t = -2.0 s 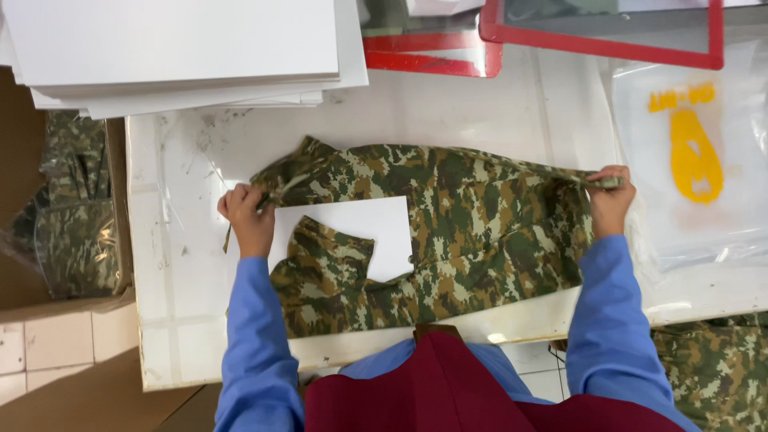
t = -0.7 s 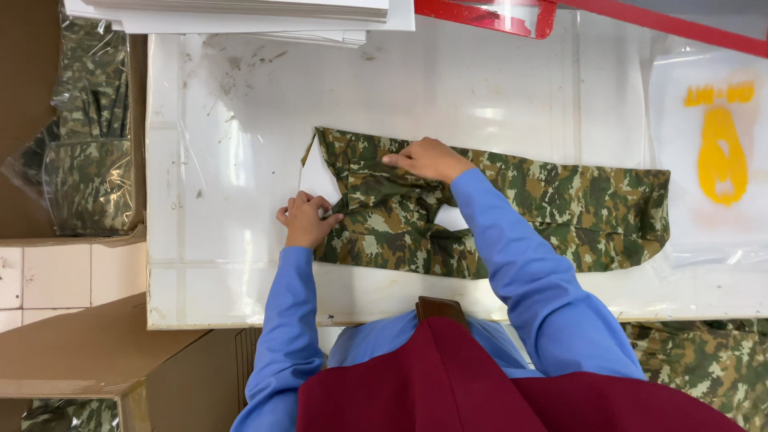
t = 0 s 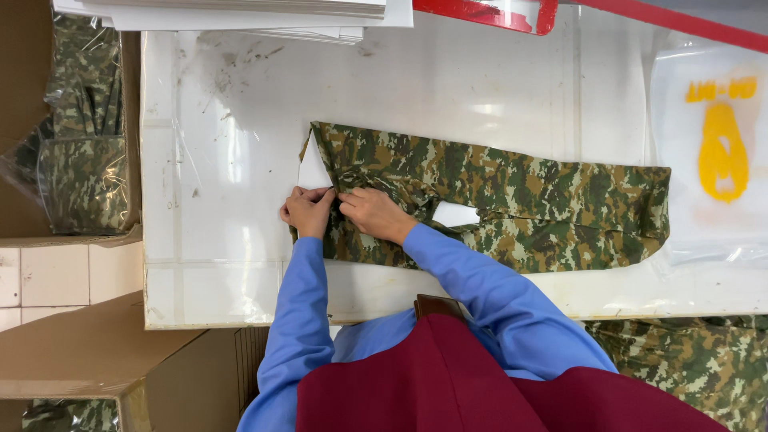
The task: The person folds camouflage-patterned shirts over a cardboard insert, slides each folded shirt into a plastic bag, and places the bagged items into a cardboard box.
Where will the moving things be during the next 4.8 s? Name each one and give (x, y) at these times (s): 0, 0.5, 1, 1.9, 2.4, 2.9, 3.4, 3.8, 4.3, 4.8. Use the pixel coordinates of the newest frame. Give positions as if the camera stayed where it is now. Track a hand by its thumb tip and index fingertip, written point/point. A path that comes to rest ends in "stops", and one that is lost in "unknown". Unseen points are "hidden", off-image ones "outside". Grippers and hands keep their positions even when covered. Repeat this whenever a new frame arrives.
camouflage shirt: (486, 202) (500, 206) (490, 194) (470, 196) (482, 197) (483, 196) (477, 196) (483, 197) (388, 180) (476, 129)
white cardboard insert: (314, 168) (315, 169) (315, 165) (306, 169) (308, 173) (309, 178) (300, 176) (299, 179) (285, 182) (456, 220)
left hand: (338, 191)/(332, 195) (340, 192)/(329, 196) (337, 197)/(328, 202) (334, 203)/(326, 204) (331, 201)/(327, 203) (334, 202)/(328, 201) (323, 198)/(315, 200) (307, 206)/(283, 203) (276, 214)/(275, 210) (382, 211)/(373, 204)
right hand: (342, 213)/(342, 214) (352, 245)/(353, 239) unknown

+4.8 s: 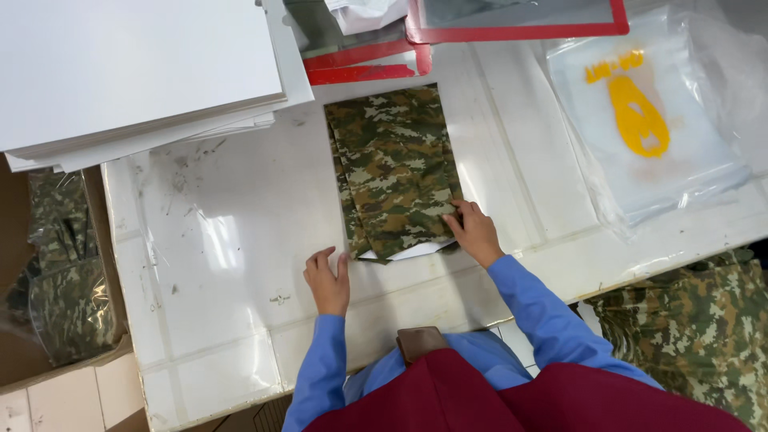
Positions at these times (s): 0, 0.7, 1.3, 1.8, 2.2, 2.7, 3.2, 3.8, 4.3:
camouflage shirt: (394, 172) (387, 208) (385, 218) (372, 223) stops
white cardboard insert: (414, 251) (406, 279) (404, 285) hidden hidden hidden hidden hidden hidden
clear plastic bag with yellow emblem: (642, 120) (642, 120) (617, 115) (406, 222) (428, 199) (401, 215) (383, 193) (383, 227) (319, 159)
left hand: (345, 263)/(337, 259) (356, 271)/(352, 277) (364, 289)/(346, 279) (362, 290)/(372, 281) (396, 292)/(400, 292) (347, 293)/(357, 279) (334, 275)/(331, 245) (355, 328)/(324, 291) (292, 223)/(237, 210)
right hand: (447, 222)/(454, 210) (551, 188)/(558, 166) (595, 137)/(592, 153) (380, 294)/(373, 287) (419, 245)/(414, 255) (381, 284)/(371, 285) (449, 233)/(445, 202) (464, 281)/(453, 261) (418, 159)/(423, 132)

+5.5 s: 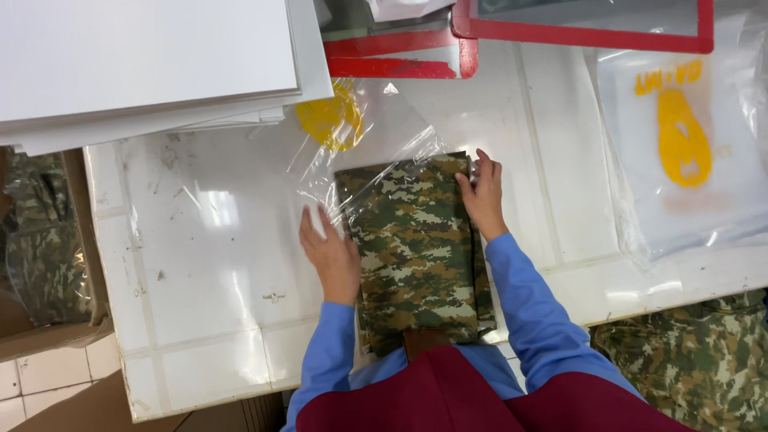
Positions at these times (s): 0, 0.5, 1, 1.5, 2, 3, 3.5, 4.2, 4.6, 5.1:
camouflage shirt: (414, 252) (407, 264) (399, 253) (399, 253) (398, 231) outside (123, 257) hidden hidden hidden
clear plastic bag with yellow emblem: (354, 138) (357, 132) (371, 136) (380, 197) (397, 231) outside (122, 265) hidden hidden hidden
camouflage shirt: (690, 360) (690, 360) (690, 360) (690, 360) (690, 360) (690, 360) (690, 360) (690, 360) outside outside
left hand: (350, 249)/(326, 216) (437, 160)/(438, 145) (320, 199)/(290, 185) (344, 288)/(337, 281) (344, 331)/(328, 318) outside (244, 299)/(223, 279) (410, 327)/(416, 315) (531, 375)/(544, 369) (673, 420)/(717, 404)
right hand: (458, 180)/(475, 160) (439, 191)/(474, 151) (460, 179)/(463, 156) (468, 254)/(469, 247) (483, 315)/(483, 303) (124, 333)/(133, 312) (327, 366)/(320, 351) (607, 355)/(611, 349) (696, 309)/(714, 299) (751, 406)/(742, 395)

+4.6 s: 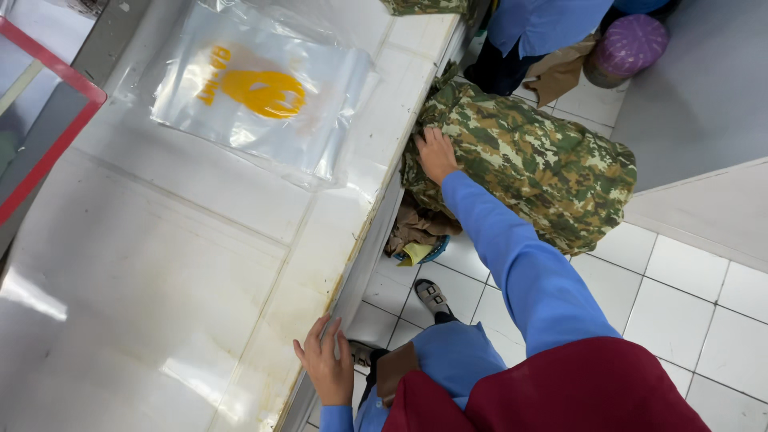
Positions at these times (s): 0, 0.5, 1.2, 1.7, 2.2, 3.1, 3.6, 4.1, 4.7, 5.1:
camouflage shirt: (528, 168) (535, 146) (447, 213) outside (155, 418) (141, 403) (159, 395) (128, 389) (109, 398) (123, 385)
left hand: (342, 341)/(342, 327) (437, 260)/(430, 224) (478, 204)/(472, 181) outside unknown
right hand: (417, 154)/(415, 137) (480, 183)/(471, 182) (512, 228)/(456, 141) (351, 153)/(338, 131) unknown

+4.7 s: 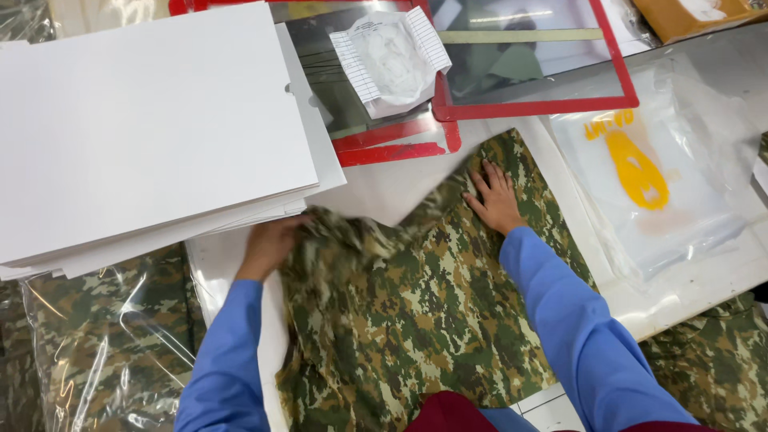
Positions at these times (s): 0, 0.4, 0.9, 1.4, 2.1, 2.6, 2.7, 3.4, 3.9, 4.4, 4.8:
camouflage shirt: (432, 300) (416, 288) (423, 298) (425, 273) (423, 281) (419, 305) (419, 305) (429, 311) (484, 382) (484, 382) (426, 292)
white cardboard insert: (150, 132) (150, 132) (150, 132) (150, 132) (150, 132) (142, 122) (144, 133) (167, 165) (140, 155) (358, 257) (420, 256)
left hand: (301, 254)/(332, 238) (274, 221)/(263, 207) (297, 257)/(285, 242) (342, 222)/(288, 196) (318, 321)/(247, 338) outside outside outside outside/(333, 409) (444, 358)/(429, 341) (332, 381)/(275, 373)
right hand: (461, 196)/(466, 169) (464, 186)/(471, 159) (477, 209)/(479, 178) (470, 179)/(475, 151) (294, 201)/(276, 166) (299, 136)/(295, 165) (296, 138)/(292, 167) (322, 165)/(301, 177) (295, 186)/(294, 182) (506, 296)/(499, 261) (504, 275)/(504, 252)

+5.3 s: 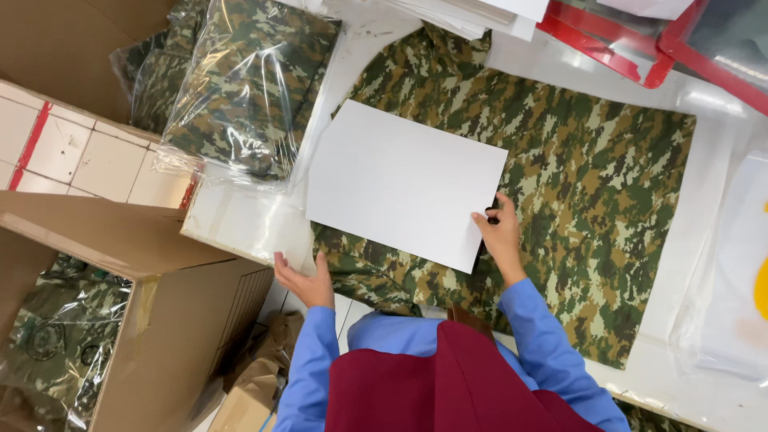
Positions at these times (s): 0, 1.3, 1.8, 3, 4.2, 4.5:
camouflage shirt: (516, 198) (514, 184) (516, 181) (506, 227) (537, 248) (541, 250)
white cardboard insert: (406, 186) (414, 145) (414, 145) (414, 145) (370, 185) (374, 184)
left hand: (324, 258)/(277, 257) (401, 190)/(380, 161) (370, 162)/(370, 164) (425, 101)/(412, 68) (403, 215)/(410, 211) (388, 227)/(380, 212)
right hand: (476, 218)/(497, 202) (469, 240)/(472, 210) (649, 270)/(651, 260) (671, 213)/(709, 175) (641, 245)/(681, 236) (471, 193)/(503, 166)

